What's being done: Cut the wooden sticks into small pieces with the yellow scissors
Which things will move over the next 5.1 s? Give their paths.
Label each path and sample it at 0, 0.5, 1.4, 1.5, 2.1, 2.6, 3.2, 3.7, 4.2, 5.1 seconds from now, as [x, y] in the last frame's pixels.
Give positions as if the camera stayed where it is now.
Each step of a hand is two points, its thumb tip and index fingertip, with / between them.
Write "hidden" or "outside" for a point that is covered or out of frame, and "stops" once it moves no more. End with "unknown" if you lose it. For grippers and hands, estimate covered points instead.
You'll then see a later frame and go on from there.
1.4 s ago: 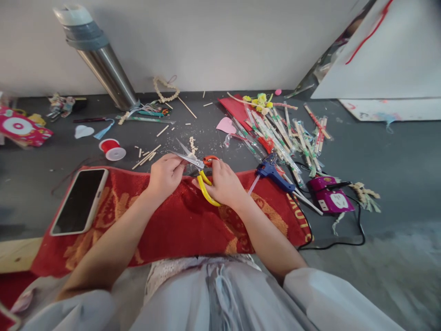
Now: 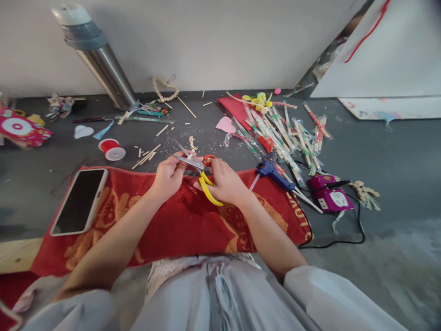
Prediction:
left hand: [190, 158]/[197, 157] [188, 158]/[187, 163] [186, 159]/[190, 164] [187, 159]/[191, 164] [186, 163]/[190, 166] [185, 162]/[183, 171] [183, 161]/[182, 172] [187, 159]/[186, 170] [186, 159]/[187, 168] [190, 160]/[196, 160]

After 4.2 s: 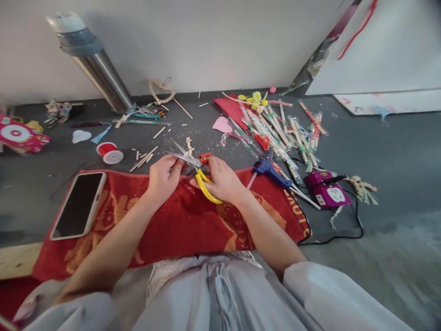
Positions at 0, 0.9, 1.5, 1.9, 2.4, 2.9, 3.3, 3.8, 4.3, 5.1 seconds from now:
left hand: [182, 160]/[184, 169] [185, 160]/[193, 160] [186, 163]/[193, 162] [188, 162]/[189, 154] [187, 161]/[188, 154] [186, 161]/[188, 153] [184, 160]/[184, 163] [185, 160]/[186, 171] stops
right hand: [188, 181]/[200, 162] [187, 188]/[198, 165] [188, 187]/[200, 164] [190, 186]/[201, 164] [189, 189]/[199, 164] [189, 189]/[198, 165] [189, 186]/[200, 162] [187, 191]/[201, 163] [189, 183]/[199, 164] [187, 187]/[199, 163]

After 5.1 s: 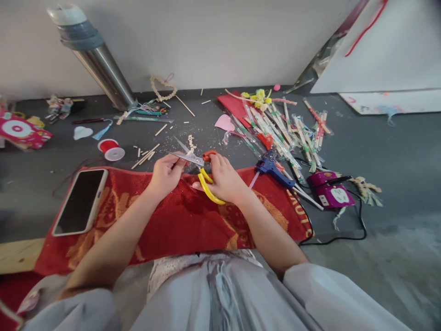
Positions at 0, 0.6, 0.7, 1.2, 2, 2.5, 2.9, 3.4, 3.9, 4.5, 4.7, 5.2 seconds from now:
yellow-handled scissors: [203, 168] [204, 170] [204, 170] [204, 170] [203, 170] [204, 168] [204, 168] [212, 161] [208, 163] [203, 169] [202, 170] [204, 173]
left hand: [188, 156]/[186, 168] [187, 158]/[188, 168] [188, 157]/[189, 168] [190, 158]/[189, 168] [190, 155]/[189, 164] [189, 156]/[192, 166] [190, 157]/[192, 167] [202, 174]/[199, 151] [215, 193]/[207, 159] [184, 154]/[183, 158] [185, 159]/[185, 168] [185, 161]/[184, 172]
right hand: [189, 185]/[201, 161] [190, 187]/[199, 164] [190, 187]/[199, 164] [190, 186]/[200, 164] [191, 176]/[201, 163] [189, 179]/[202, 161] [191, 177]/[202, 163] [200, 162]/[205, 171] [195, 166]/[196, 173] [194, 174]/[201, 163] [193, 177]/[201, 163] [195, 179]/[200, 165]

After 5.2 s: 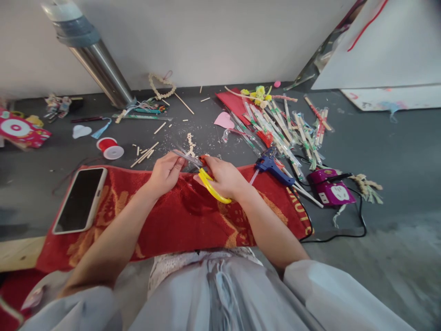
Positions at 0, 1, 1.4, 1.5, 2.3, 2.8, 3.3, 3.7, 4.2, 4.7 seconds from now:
left hand: [183, 159]/[183, 170] [185, 159]/[178, 175] [186, 159]/[178, 175] [185, 159]/[177, 174] [184, 158]/[184, 163] [182, 158]/[182, 168] [181, 157]/[186, 167] [187, 163]/[187, 160] stops
right hand: [194, 178]/[199, 163] [188, 180]/[197, 162] [189, 179]/[197, 163] [189, 179]/[199, 162] [190, 176]/[200, 164] [188, 176]/[200, 159] [184, 182]/[198, 162] [187, 179]/[200, 160] [187, 175]/[202, 160] [187, 179]/[201, 159]

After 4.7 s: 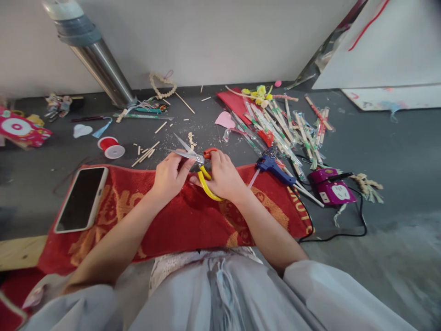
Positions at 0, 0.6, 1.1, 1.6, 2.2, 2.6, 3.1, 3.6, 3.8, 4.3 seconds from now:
yellow-handled scissors: [203, 165] [203, 166] [204, 165] [211, 152] [210, 153] [207, 159] [204, 166] stops
left hand: [192, 158]/[190, 159] [190, 159]/[190, 159] [188, 156]/[185, 154] [215, 183]/[202, 190] [219, 186]/[211, 190] [183, 158]/[182, 155] [183, 157]/[185, 162] stops
right hand: [188, 178]/[202, 158] [192, 173]/[204, 159] [189, 175]/[206, 156] [199, 159]/[216, 147] [195, 163]/[213, 150] [194, 169]/[211, 157] [190, 174]/[205, 160] stops

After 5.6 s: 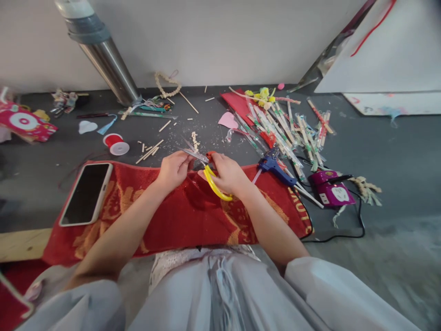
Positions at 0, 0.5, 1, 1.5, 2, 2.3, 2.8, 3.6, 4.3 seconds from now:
short wooden stick: [192, 158] [190, 158] [188, 151] [179, 155] [178, 149] [185, 150] [192, 154] stops
left hand: [190, 156]/[188, 169] [190, 156]/[188, 170] [185, 150]/[190, 159] [176, 156]/[177, 159] [174, 151]/[175, 154] [180, 152]/[185, 156] [190, 153]/[194, 160] [191, 156]/[191, 166] [194, 153]/[191, 166]
right hand: [196, 171]/[205, 162] [197, 171]/[205, 161] [196, 166]/[205, 165] [195, 170]/[210, 162] [197, 168]/[213, 162] [198, 166]/[214, 157] [197, 167]/[211, 157] [197, 171]/[210, 159] [198, 170]/[210, 167]

